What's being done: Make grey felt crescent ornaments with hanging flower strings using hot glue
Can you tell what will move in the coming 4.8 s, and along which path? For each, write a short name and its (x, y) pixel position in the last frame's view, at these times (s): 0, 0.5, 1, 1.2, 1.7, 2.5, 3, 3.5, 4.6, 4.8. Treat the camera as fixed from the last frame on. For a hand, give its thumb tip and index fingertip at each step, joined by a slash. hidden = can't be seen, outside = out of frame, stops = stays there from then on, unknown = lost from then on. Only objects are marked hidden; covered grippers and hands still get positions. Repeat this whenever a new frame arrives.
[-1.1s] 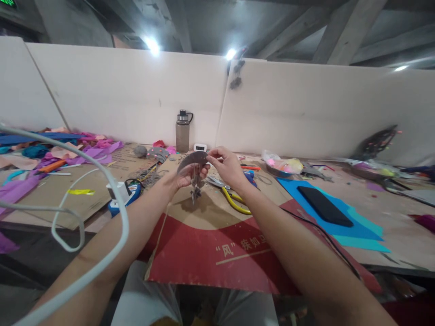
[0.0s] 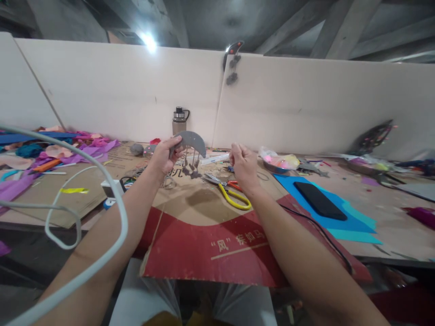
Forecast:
grey felt crescent ornament with hanging flowers: (192, 141) (204, 152) (206, 155) (205, 156) (186, 135) (169, 128) (163, 126) (164, 129) (166, 131) (167, 131)
bunch of yellow- and red-handled scissors: (230, 190) (230, 190) (230, 190) (230, 190) (229, 191) (233, 189) (222, 191) (214, 200) (228, 188) (223, 205)
left hand: (183, 139)/(178, 142) (201, 149)/(196, 152) (203, 152)/(198, 155) (205, 154)/(201, 157) (176, 133)/(172, 138) (158, 128)/(156, 134) (153, 129)/(151, 134) (154, 131)/(151, 133) (156, 130)/(154, 136) (156, 131)/(154, 135)
right hand: (235, 143)/(232, 158) (215, 157)/(211, 157) (217, 154)/(216, 157) (214, 157)/(214, 159) (226, 165)/(222, 181) (234, 190)/(233, 182) (228, 196)/(219, 187) (220, 199)/(210, 192) (230, 192)/(224, 183) (227, 204)/(216, 195)

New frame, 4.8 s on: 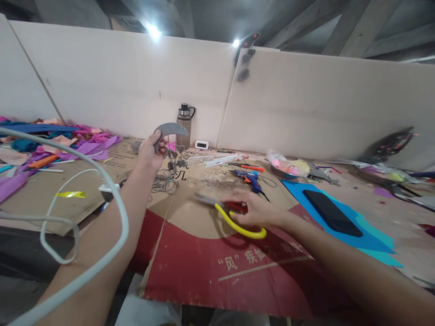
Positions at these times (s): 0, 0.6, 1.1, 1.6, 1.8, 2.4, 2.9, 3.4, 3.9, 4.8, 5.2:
grey felt crescent ornament with hanging flowers: (172, 130) (173, 131) (177, 133) (177, 134) (177, 133) (175, 130) (175, 130) (178, 134) stops
bunch of yellow- and red-handled scissors: (230, 214) (226, 199) (232, 188) (238, 189) (239, 189) (246, 190) (246, 190) (241, 191) (244, 195) (233, 191) (226, 221)
left hand: (160, 130)/(158, 135) (163, 134)/(161, 134) (167, 137)/(165, 135) (166, 135)/(164, 138) (166, 133)/(162, 137) (163, 132)/(161, 135) (165, 131)/(161, 136) (168, 133)/(164, 136) stops
right hand: (235, 214)/(222, 202) (233, 205)/(222, 194) (237, 197)/(229, 187) (243, 193)/(237, 184) (238, 189)/(237, 187) (199, 209)/(187, 224) (201, 230)/(186, 234) (244, 194)/(244, 191) (246, 199)/(245, 197) (237, 196)/(231, 190) (237, 223)/(220, 207)

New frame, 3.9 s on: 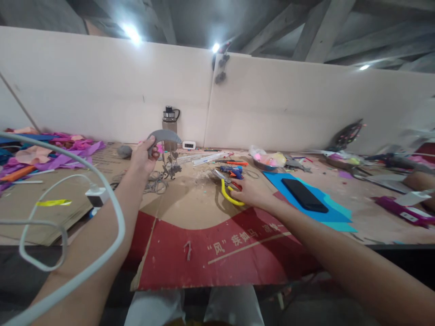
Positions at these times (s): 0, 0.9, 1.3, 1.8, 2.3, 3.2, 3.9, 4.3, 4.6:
grey felt crescent ornament with hanging flowers: (165, 137) (164, 136) (165, 137) (165, 138) (166, 141) (169, 142) (169, 142) stops
bunch of yellow- and red-handled scissors: (228, 187) (218, 185) (212, 211) (216, 255) (214, 252) (223, 185) stops
left hand: (154, 137)/(151, 140) (154, 136)/(150, 140) (154, 137)/(150, 141) (155, 138)/(151, 142) (158, 141)/(154, 144) (160, 141)/(155, 144) (160, 142)/(156, 145) stops
right hand: (231, 191)/(230, 191) (223, 190)/(218, 185) (223, 213)/(207, 202) (235, 262)/(205, 236) (228, 263)/(201, 235) (225, 190)/(229, 190) (230, 187)/(231, 184) (229, 186)/(233, 184) (225, 186)/(233, 189)

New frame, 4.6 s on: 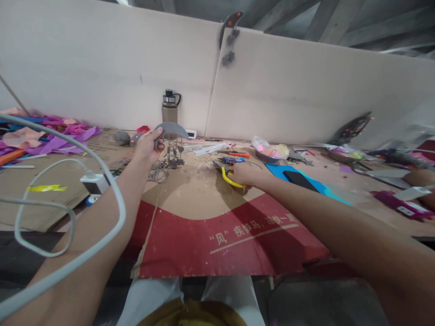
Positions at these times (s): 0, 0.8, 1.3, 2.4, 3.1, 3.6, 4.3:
right hand: (227, 176)/(235, 180) (232, 175)/(233, 171) (228, 177)/(233, 179) (225, 179)/(224, 175) (226, 175)/(226, 168) (227, 176)/(227, 175) (220, 172)/(222, 171)

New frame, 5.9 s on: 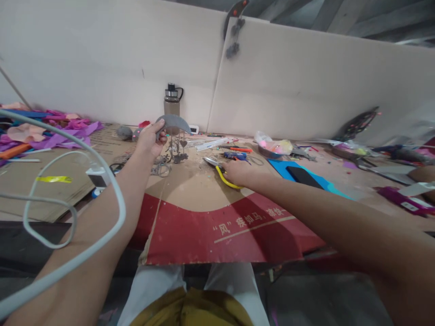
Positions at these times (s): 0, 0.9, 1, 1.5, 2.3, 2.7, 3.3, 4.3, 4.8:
grey felt crescent ornament with hanging flowers: (174, 122) (174, 123) (172, 122) (172, 121) (174, 125) (173, 124) (172, 124) (170, 119) (162, 116)
bunch of yellow- and red-handled scissors: (222, 171) (221, 174) (219, 173) (222, 172) (217, 172) (218, 170) (216, 175) (215, 201) (206, 213)
left hand: (164, 118)/(159, 123) (164, 119)/(159, 123) (163, 118)/(158, 123) (163, 120)/(158, 123) (166, 125)/(162, 126) (163, 122)/(158, 124) (163, 121)/(158, 124) (158, 115)/(155, 121) (149, 115)/(146, 120)
right hand: (225, 173)/(225, 171) (222, 174)/(224, 174) (222, 175)/(223, 175) (224, 173)/(225, 168) (219, 172)/(220, 170) (220, 171)/(221, 166) (220, 174)/(218, 168) (221, 197)/(204, 188) (213, 216)/(195, 202)

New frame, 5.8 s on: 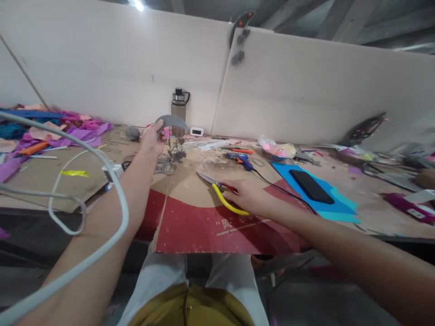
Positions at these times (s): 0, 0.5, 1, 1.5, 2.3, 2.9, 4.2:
grey felt crescent ornament with hanging flowers: (172, 122) (172, 123) (192, 125) (198, 140) (202, 149) (198, 152) (198, 160)
bunch of yellow- and red-handled scissors: (222, 191) (207, 245) (227, 171) (241, 173) stops
left hand: (163, 120)/(159, 123) (162, 122)/(161, 124) (181, 122)/(177, 125) (191, 133)/(190, 132) (194, 149)/(198, 149) (193, 155)/(195, 153) (201, 141)/(201, 139)
right hand: (224, 192)/(217, 184) (222, 250)/(197, 232) (228, 171)/(227, 170) (183, 165)/(182, 165) (214, 155)/(215, 159) (211, 161)/(211, 160) (219, 150)/(217, 150)

